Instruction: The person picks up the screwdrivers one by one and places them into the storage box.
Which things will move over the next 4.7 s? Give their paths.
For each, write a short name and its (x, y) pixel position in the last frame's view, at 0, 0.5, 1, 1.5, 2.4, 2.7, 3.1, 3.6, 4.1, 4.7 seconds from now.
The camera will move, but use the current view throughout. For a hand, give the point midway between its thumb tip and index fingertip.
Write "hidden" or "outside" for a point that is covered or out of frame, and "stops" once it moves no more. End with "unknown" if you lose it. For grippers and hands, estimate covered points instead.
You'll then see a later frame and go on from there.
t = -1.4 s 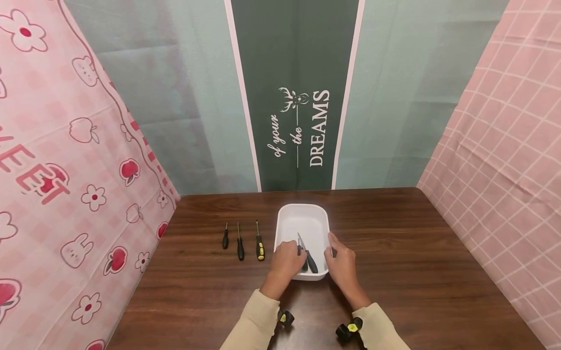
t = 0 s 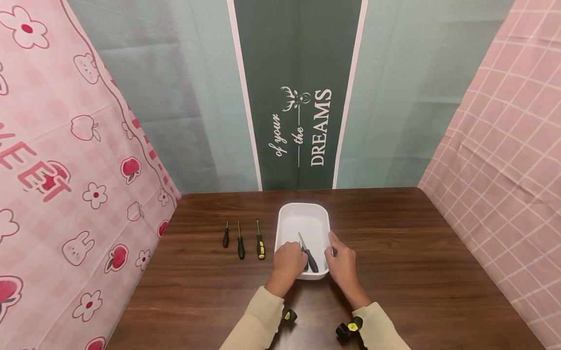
left hand: (305, 259) (306, 258) (306, 259) (305, 260) (308, 256) (309, 253) (310, 253) (308, 246) (305, 244) (289, 246)

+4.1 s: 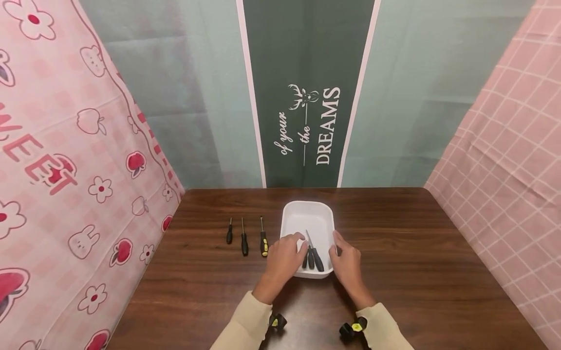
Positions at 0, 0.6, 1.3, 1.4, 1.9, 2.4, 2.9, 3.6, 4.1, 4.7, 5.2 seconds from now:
left hand: (310, 243) (294, 246) (285, 245) (283, 245) (277, 249) (274, 249) (272, 249) (269, 247) (272, 250) (273, 249) (273, 245)

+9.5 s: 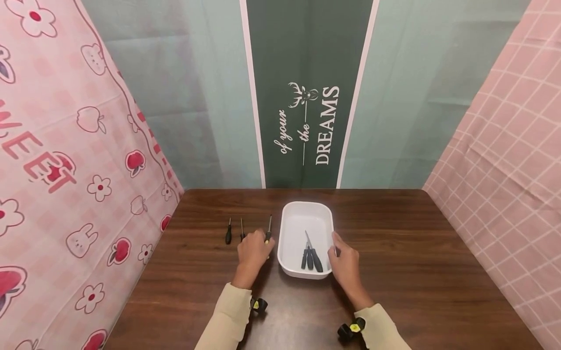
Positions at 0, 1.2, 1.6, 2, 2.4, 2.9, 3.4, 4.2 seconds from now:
yellow and black screwdriver: (268, 236) (272, 233) (273, 233) (275, 233) (277, 236) (280, 238) (283, 238) (288, 238)
left hand: (272, 244) (277, 239) (278, 239) (279, 241) (282, 242) (285, 245) (287, 246) (292, 244)

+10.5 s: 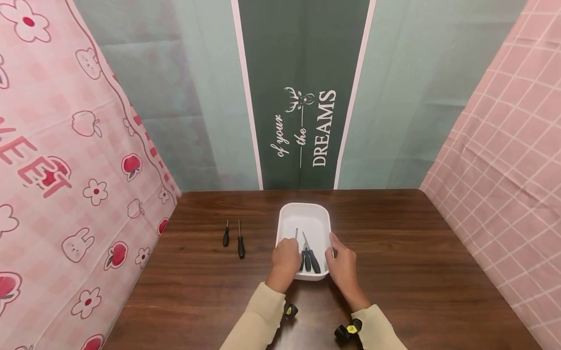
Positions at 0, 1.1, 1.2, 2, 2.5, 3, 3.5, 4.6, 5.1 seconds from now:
yellow and black screwdriver: (296, 239) (299, 239) (300, 240) (303, 246) (305, 246) (306, 247) (306, 246) (304, 251) (304, 251)
left hand: (301, 255) (302, 255) (302, 255) (306, 258) (309, 257) (311, 255) (312, 252) (309, 244) (304, 243)

